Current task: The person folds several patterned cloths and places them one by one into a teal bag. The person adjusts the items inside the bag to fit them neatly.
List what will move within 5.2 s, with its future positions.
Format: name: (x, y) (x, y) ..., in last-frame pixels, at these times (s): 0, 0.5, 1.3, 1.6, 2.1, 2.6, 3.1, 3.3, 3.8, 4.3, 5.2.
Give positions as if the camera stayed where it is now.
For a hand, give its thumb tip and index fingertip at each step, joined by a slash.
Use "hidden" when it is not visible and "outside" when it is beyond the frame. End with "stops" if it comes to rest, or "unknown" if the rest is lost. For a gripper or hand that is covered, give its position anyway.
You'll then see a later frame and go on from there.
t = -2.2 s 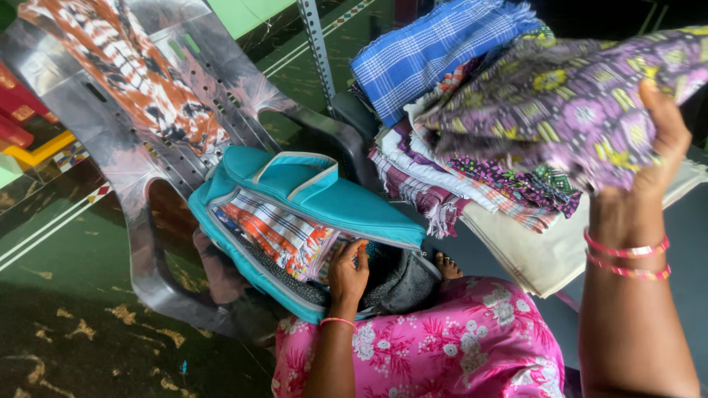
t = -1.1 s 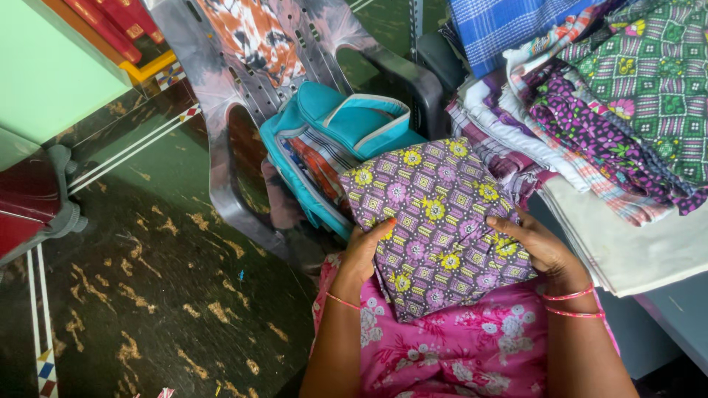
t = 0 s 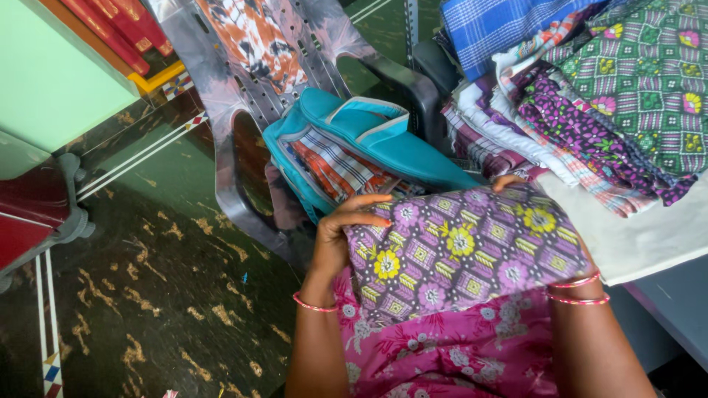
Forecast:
purple cloth with yellow flowers: (462, 250) (376, 286) (368, 278) (369, 294) (373, 260) (408, 241) (418, 214) (418, 217) (415, 212) stops
left hand: (372, 229)/(383, 223) (319, 272)/(322, 269) (308, 274)/(309, 276) (307, 292)/(302, 245) (350, 252)/(352, 234) (379, 223)/(375, 211) (407, 218)/(392, 191) (423, 260)/(414, 206) (412, 266)/(417, 204) (407, 256)/(416, 209) (418, 240)/(417, 238)
right hand: (520, 196)/(502, 197) (419, 254)/(410, 240) (421, 272)/(416, 242) (420, 297)/(403, 251) (432, 251)/(402, 229) (435, 234)/(438, 217) (439, 193)/(450, 179) (435, 199)/(449, 185) (438, 186)/(435, 178) (417, 212)/(442, 216) (436, 249)/(443, 254)

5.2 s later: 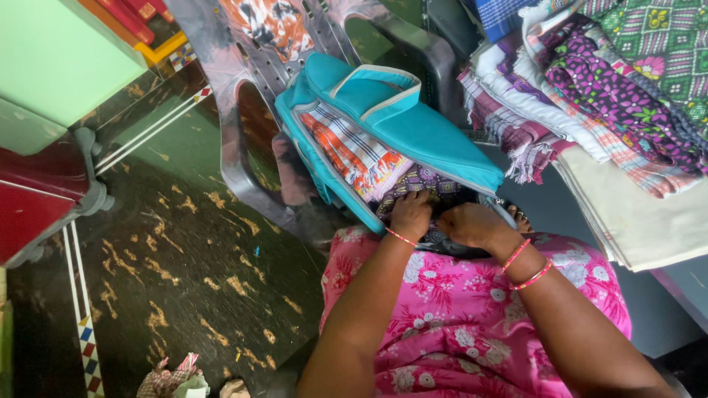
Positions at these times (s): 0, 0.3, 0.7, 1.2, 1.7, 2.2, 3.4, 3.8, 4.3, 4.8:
purple cloth with yellow flowers: (418, 188) (414, 200) (416, 200) (422, 193) (423, 188) (408, 217) (392, 221) (375, 212) (394, 214) (415, 217)
orange and white plaid cloth: (352, 149) (352, 149) (352, 149) (352, 149) (352, 149) (352, 149) (327, 137) (321, 146) (335, 154) (335, 154)
left hand: (426, 216)/(425, 214) (419, 226)/(412, 220) (402, 214)/(381, 196) (408, 220)/(387, 194) (411, 203)/(385, 193) (401, 201)/(402, 205) (344, 162)/(359, 157) (372, 154)/(383, 147) (416, 180)/(420, 185) (402, 202)/(396, 164)
right hand: (444, 227)/(451, 233) (440, 209)/(432, 199) (441, 197)/(430, 172) (415, 220)/(426, 214) (415, 216)/(424, 218) (428, 198)/(419, 175) (398, 213)/(396, 177) (399, 220)/(402, 180) (424, 209)/(428, 197) (433, 207)/(419, 179)

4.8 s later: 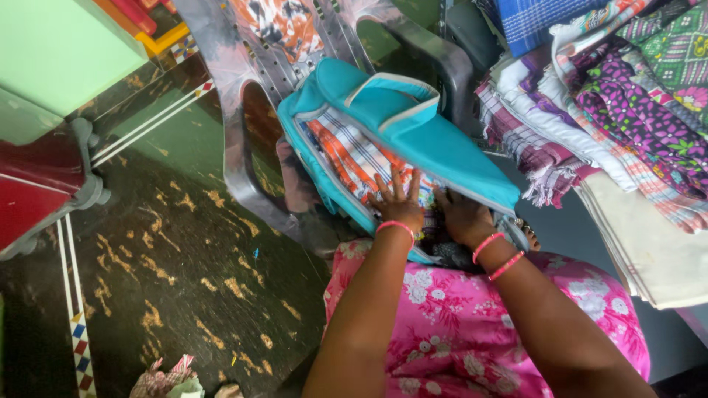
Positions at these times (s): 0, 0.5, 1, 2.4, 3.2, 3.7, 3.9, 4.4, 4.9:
purple cloth with yellow flowers: (431, 224) (451, 203) (451, 203) (451, 203) (451, 203) (451, 203) (451, 203) hidden hidden
green checked floral cloth: (662, 55) (662, 55) (662, 55) (662, 55) outside outside outside (616, 219) (517, 202)
left hand: (419, 209)/(414, 170) (435, 207)/(420, 173) (443, 218)/(438, 189) (440, 220)/(437, 193) (440, 223)/(437, 197) (440, 222)/(436, 195) (446, 214)/(438, 184) (430, 210)/(440, 199) (450, 220)/(455, 205)
right hand: (451, 215)/(436, 185) (472, 222)/(465, 207) outside outside outside outside outside outside (625, 110)/(616, 100)

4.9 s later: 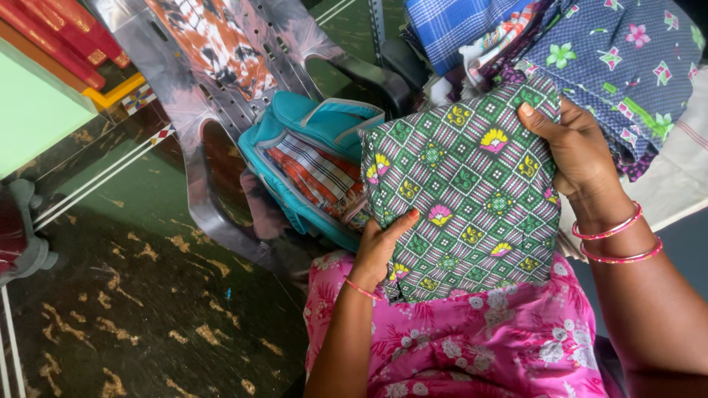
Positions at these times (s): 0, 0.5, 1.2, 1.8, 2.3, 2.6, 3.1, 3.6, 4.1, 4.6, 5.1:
green checked floral cloth: (462, 190) (427, 222) (438, 218) (427, 229) (430, 227) (440, 204) (429, 231) (420, 262) (361, 277) (355, 287) (354, 284)
left hand: (413, 214)/(416, 203) (396, 219)/(396, 214) (394, 221)/(395, 211) (386, 223)/(328, 175) (384, 220)/(336, 176) (396, 236)/(344, 171) (380, 230)/(323, 183) (347, 244)/(300, 202) (314, 248)/(307, 233) (318, 282)/(306, 246) (312, 265)/(298, 236)
right hand: (526, 109)/(518, 103) (468, 212)/(464, 200) (482, 210)/(478, 175) (491, 245)/(494, 171) (480, 229)/(489, 161) (497, 225)/(525, 161) (491, 239)/(500, 166) (491, 249)/(497, 206) (392, 235)/(395, 237) (395, 270)/(406, 230) (398, 287)/(400, 267)

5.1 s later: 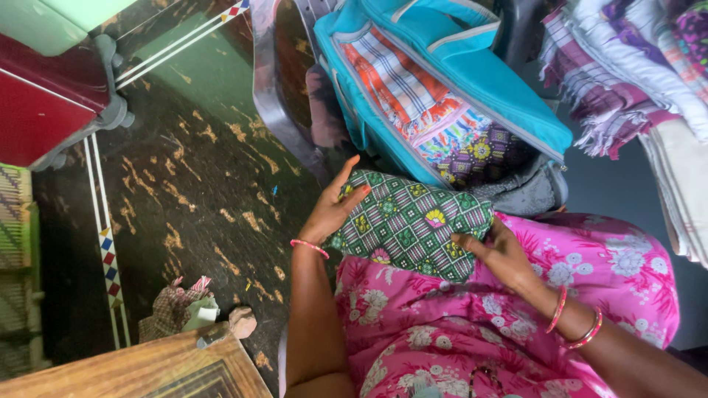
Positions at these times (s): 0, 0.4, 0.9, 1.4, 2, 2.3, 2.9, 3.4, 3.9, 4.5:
green checked floral cloth: (409, 224) (444, 234) (427, 215) (478, 140) (479, 154) (490, 140) (450, 150) (462, 154) (476, 152) (454, 147)
left hand: (368, 193)/(358, 158) (405, 230)/(407, 169) (408, 203)/(405, 190) (467, 113)/(442, 108) (478, 155)/(453, 135) (470, 162)/(477, 121) (465, 202)/(446, 168) (431, 160)/(447, 159) (432, 158)/(440, 160) (436, 154)/(448, 151)
right hand: (458, 240)/(465, 219) (500, 218)/(491, 191) (488, 187)/(465, 182) (530, 107)/(527, 104) (518, 150)/(527, 135) (500, 160)/(522, 121) (457, 162)/(475, 120) (468, 188)/(474, 184) (441, 195)/(439, 197) (462, 132)/(480, 108)

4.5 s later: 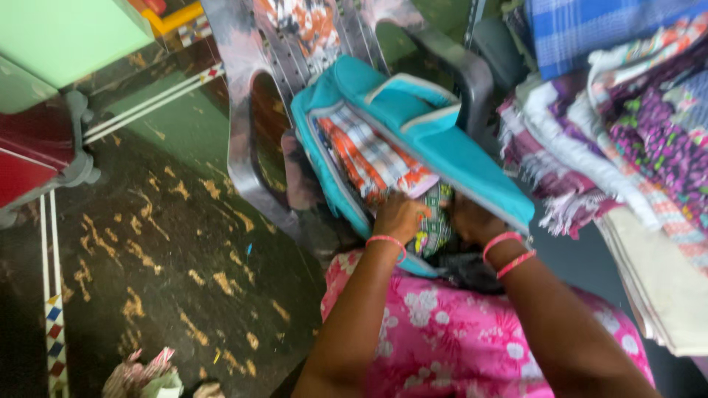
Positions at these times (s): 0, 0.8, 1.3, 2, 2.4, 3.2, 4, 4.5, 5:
green checked floral cloth: (434, 219) (443, 230) (419, 224) (467, 223) stops
teal bag: (407, 164) (407, 164) (407, 164) (407, 180) (392, 174) (392, 173) (408, 179) (406, 170) (406, 170)
left hand: (417, 220)/(428, 218) (446, 216)/(422, 182) (455, 220)/(458, 199) (419, 175)/(398, 151) (457, 174)/(436, 129) (471, 178)/(442, 124) (420, 172)/(401, 124) (419, 164)/(424, 129) (414, 160)/(423, 134)
right hand: (440, 201)/(455, 179) (450, 232)/(467, 203) (457, 248)/(455, 224) outside (485, 205)/(494, 170) (499, 184)/(502, 155) (514, 195)/(511, 163) (623, 160)/(614, 147) outside/(706, 145)

